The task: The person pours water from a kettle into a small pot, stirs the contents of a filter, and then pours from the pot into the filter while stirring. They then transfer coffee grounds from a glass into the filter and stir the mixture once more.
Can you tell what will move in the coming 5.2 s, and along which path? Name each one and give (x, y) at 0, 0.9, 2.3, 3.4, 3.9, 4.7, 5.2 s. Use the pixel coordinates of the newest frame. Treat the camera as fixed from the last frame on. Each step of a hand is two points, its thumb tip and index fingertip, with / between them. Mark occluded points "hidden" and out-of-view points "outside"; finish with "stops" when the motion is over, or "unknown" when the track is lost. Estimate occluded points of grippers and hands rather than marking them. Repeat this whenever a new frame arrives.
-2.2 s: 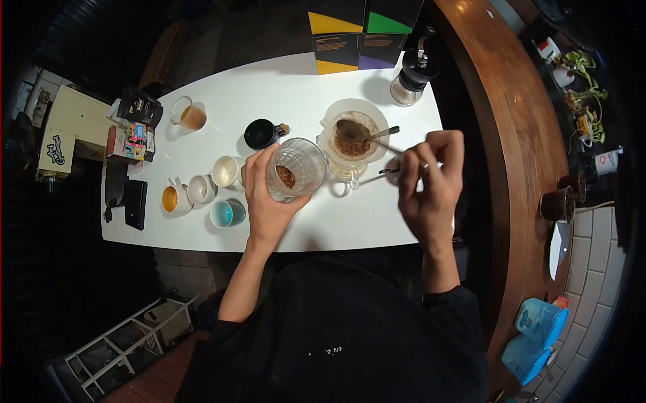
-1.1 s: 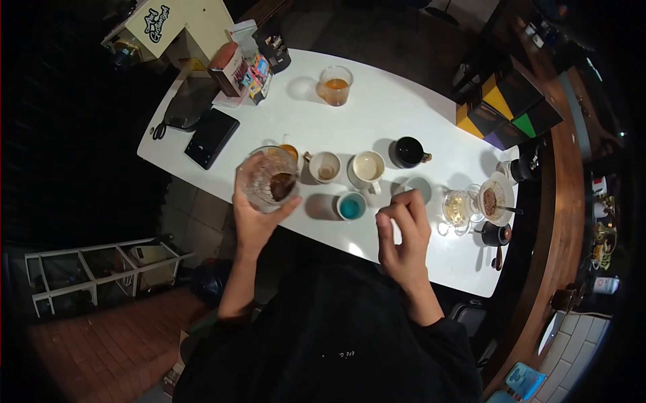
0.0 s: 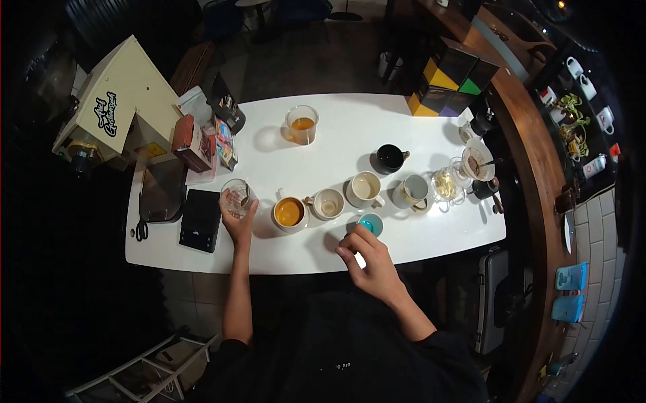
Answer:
small black gooseneck pot with wooden handle: (483, 188) (483, 188) (509, 171) (511, 125) (517, 137) (514, 132) (511, 155)
left hand: (256, 202)/(229, 189) (387, 248)/(387, 241) (460, 189)/(456, 179) (463, 194)/(458, 174) (463, 194)/(458, 174) (461, 195)/(458, 174) (462, 187)/(458, 169)
right hand: (337, 252)/(343, 250) (478, 225)/(483, 231) (513, 183)/(510, 193) (520, 140)/(515, 151) (526, 152)/(521, 163) (524, 146)/(520, 158) (520, 166)/(517, 174)

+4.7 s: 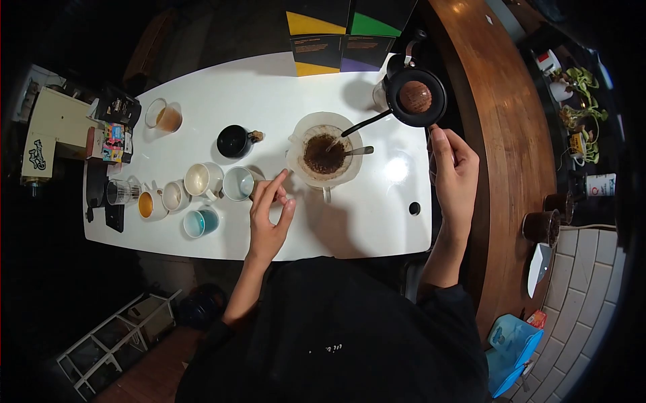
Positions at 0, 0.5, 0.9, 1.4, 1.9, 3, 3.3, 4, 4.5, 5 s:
metal spoon: (353, 152) (353, 152) (353, 152) (353, 152) (353, 152) (329, 149) (330, 148) (328, 151) (331, 144) (329, 143)
small black gooseneck pot with wooden handle: (416, 98) (434, 139) (413, 169) (404, 166) (400, 155) stops
left hand: (291, 201)/(285, 172) (290, 192)/(282, 165) (279, 159)/(279, 144) (283, 157)/(285, 147) (282, 159)/(286, 147) (291, 157)/(292, 147) stops
right hand: (435, 128)/(424, 150) (445, 159)/(433, 173) (415, 184)/(405, 199) (406, 182)/(398, 198) (405, 181)/(406, 195) (337, 159)/(336, 147) (331, 157)/(334, 147) (330, 156)/(334, 149) (331, 149)/(338, 142) (335, 149)/(339, 142)

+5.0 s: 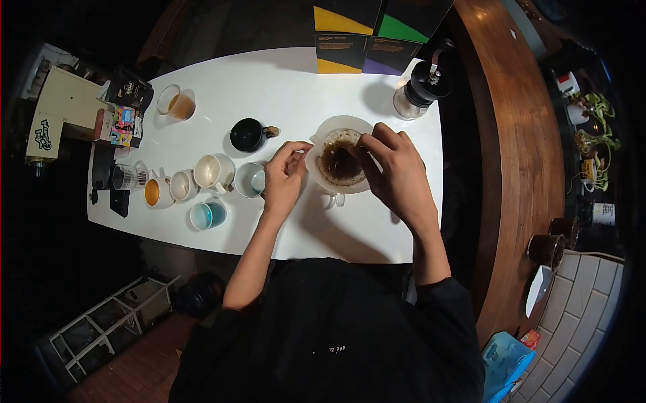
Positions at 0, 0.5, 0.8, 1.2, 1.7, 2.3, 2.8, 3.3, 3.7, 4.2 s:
metal spoon: (350, 149) (355, 151) (350, 153) (353, 149) (351, 150) (352, 154) (351, 150) (354, 154) (369, 156) (377, 166)
left hand: (306, 156)/(310, 146) (305, 156)/(309, 147) (305, 156)/(309, 146) (305, 156)/(309, 146) (305, 156)/(309, 147) (305, 156)/(309, 147) (305, 157)/(310, 147) (305, 157)/(309, 146) (305, 157)/(309, 147) (269, 178)/(269, 167)
right hand: (356, 156)/(361, 150) (355, 153)/(363, 149) (356, 157)/(363, 153) (357, 155)/(364, 150) (355, 155)/(363, 152) (359, 159)/(363, 153) (358, 155)/(363, 151) (355, 159)/(360, 155) (367, 156)/(378, 156) (380, 181)/(393, 189)

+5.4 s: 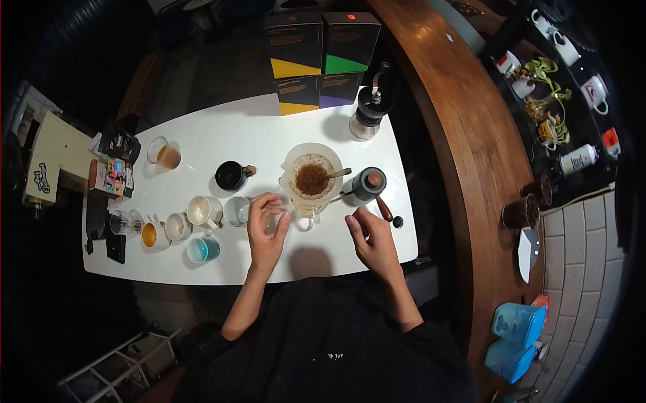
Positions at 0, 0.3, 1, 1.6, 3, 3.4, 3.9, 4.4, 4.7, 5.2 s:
metal spoon: (336, 174) (336, 174) (329, 179) (324, 184) (318, 175) stops
left hand: (289, 216)/(275, 194) (313, 225)/(261, 189) (325, 204)/(280, 168) (331, 201)/(289, 162) (329, 200)/(291, 165) (328, 201)/(294, 164) stops
right hand: (347, 218)/(356, 227) (355, 205)/(363, 212) (333, 173)/(345, 178) (329, 191)/(334, 184) (324, 175)/(331, 173) stops

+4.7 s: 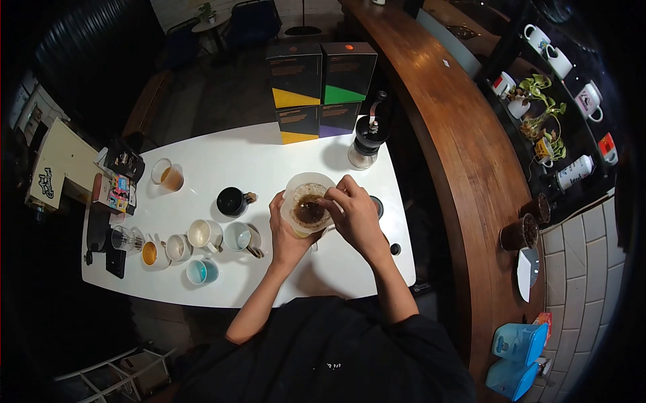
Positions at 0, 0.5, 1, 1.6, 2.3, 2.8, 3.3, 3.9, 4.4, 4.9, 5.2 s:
metal spoon: (312, 203) (315, 204) (317, 206) (318, 203) (317, 205) (332, 204) (339, 207) (339, 207) (339, 207) hidden hidden
left hand: (325, 228)/(292, 194) (325, 231)/(296, 195) (323, 230)/(293, 194) (326, 230)/(292, 194) (324, 229)/(292, 194) (325, 233)/(288, 193) (279, 244)/(276, 235) (346, 290)/(341, 261) (377, 309)/(403, 314) outside outside
right hand: (322, 206)/(326, 202) (324, 206)/(328, 202) (324, 204)/(330, 202) (321, 203)/(329, 202) (321, 203)/(327, 203) (332, 198)/(344, 203) (370, 217)/(378, 224) (360, 273)/(369, 258) (370, 327)/(398, 301) outside outside

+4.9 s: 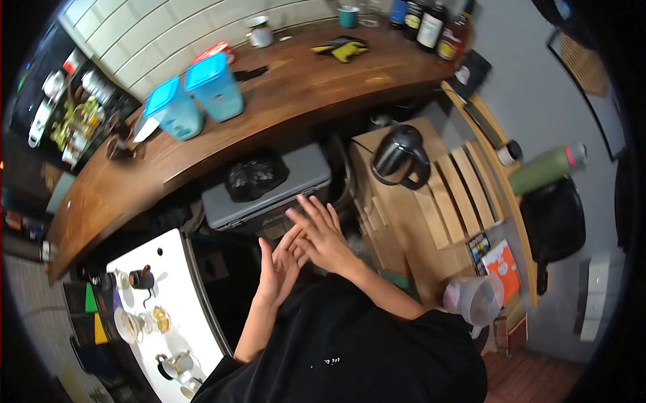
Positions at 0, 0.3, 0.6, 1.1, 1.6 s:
left hand: (262, 236)/(303, 221) (320, 217)/(341, 217) (368, 214)/(398, 232) (433, 249)/(446, 265) (470, 284)/(470, 292)
right hand: (293, 245)/(287, 214) (328, 243)/(342, 205) (348, 255)/(366, 224) (425, 284)/(436, 268) (487, 334)/(485, 330)

